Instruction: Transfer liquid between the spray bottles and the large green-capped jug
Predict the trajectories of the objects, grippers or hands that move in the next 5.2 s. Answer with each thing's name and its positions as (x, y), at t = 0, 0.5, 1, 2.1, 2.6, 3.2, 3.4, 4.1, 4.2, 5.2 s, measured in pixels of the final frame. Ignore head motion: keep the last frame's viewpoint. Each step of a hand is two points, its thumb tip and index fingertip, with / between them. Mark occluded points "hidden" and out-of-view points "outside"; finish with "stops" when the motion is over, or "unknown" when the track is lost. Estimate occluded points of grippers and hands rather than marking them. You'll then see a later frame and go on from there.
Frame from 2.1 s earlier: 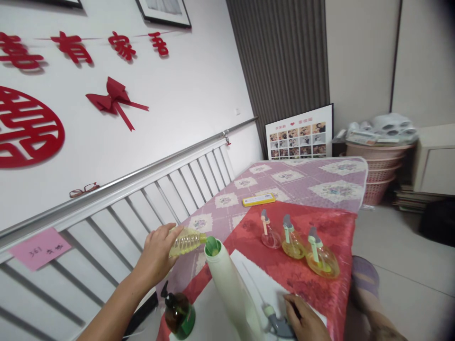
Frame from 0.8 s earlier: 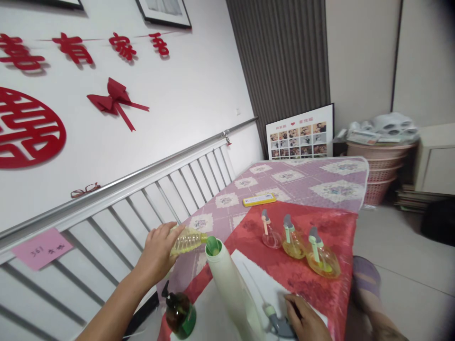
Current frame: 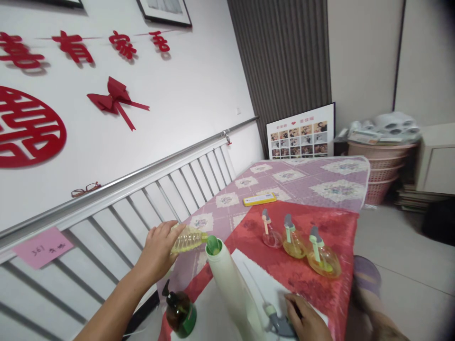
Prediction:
ribbed yellow spray bottle: (185, 241) (185, 240) (185, 239) (185, 238) (185, 237) (185, 236) (185, 236) (186, 234) (186, 234) (196, 230)

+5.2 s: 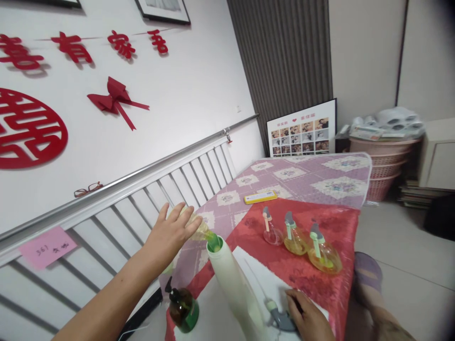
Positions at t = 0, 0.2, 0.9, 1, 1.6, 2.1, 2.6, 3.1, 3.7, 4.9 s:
ribbed yellow spray bottle: (197, 227) (196, 227) (190, 305) (196, 312) outside (219, 340) (216, 340) (216, 340) outside outside
grey trigger spray head with tube: (281, 319) (281, 319) (281, 319) (281, 319) (276, 318) (297, 295) (283, 292) (234, 277) (205, 309) (206, 312)
left hand: (179, 228)/(200, 219) (176, 231)/(197, 219) (199, 312)/(179, 290) unknown
right hand: (286, 298)/(283, 294) (286, 299)/(284, 295) (287, 297)/(284, 294) (287, 296)/(284, 292) (277, 328)/(267, 299) (284, 296)/(290, 278) (260, 299)/(263, 285) (215, 292)/(220, 291) (198, 318)/(197, 320) (196, 326)/(198, 326)

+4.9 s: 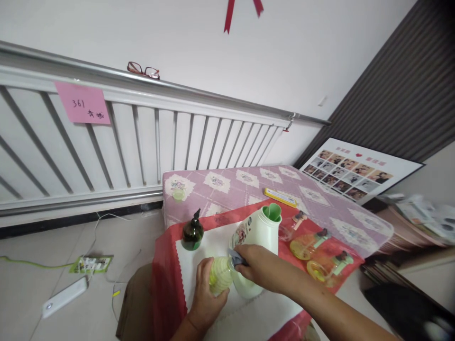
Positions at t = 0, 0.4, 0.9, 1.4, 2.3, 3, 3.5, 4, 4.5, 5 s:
ribbed yellow spray bottle: (220, 274) (220, 274) (223, 279) (244, 310) (232, 298) (228, 294) (224, 290) (222, 288) (219, 286) (218, 265)
grey trigger spray head with tube: (237, 258) (238, 255) (239, 257) (266, 270) (260, 268) (255, 259) (251, 258) (247, 256) (241, 259) hidden
left hand: (220, 290)/(212, 258) (220, 288)/(210, 257) (223, 300)/(213, 259) outside/(248, 282) (231, 322)/(221, 273) (230, 320)/(218, 271) (224, 315)/(212, 270) (226, 309)/(206, 268) (222, 300)/(203, 267) (213, 281)/(200, 258)
right hand: (239, 266)/(238, 266) (237, 264)/(230, 247) (267, 256)/(256, 249) (254, 279)/(243, 257) (248, 279)/(248, 264) (246, 280)/(241, 257) (241, 276)/(237, 258) (232, 270)/(233, 258) (225, 269)/(226, 255) unknown

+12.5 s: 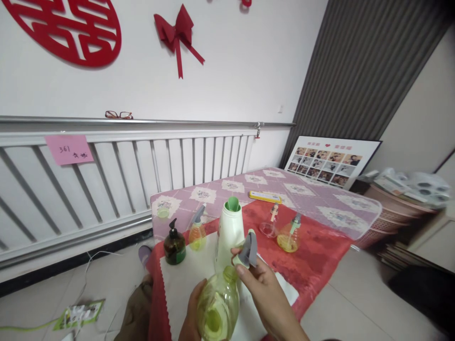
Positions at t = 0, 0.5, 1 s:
smooth yellow spray bottle: (218, 306) (203, 298) (193, 269)
grey trigger spray head with tube: (247, 252) (323, 235) (281, 255)
left hand: (222, 338)/(205, 280) (211, 320)/(193, 275) (200, 283)/(177, 254)
right hand: (236, 263)/(232, 250) (310, 235)/(307, 237) (269, 254)/(272, 246)

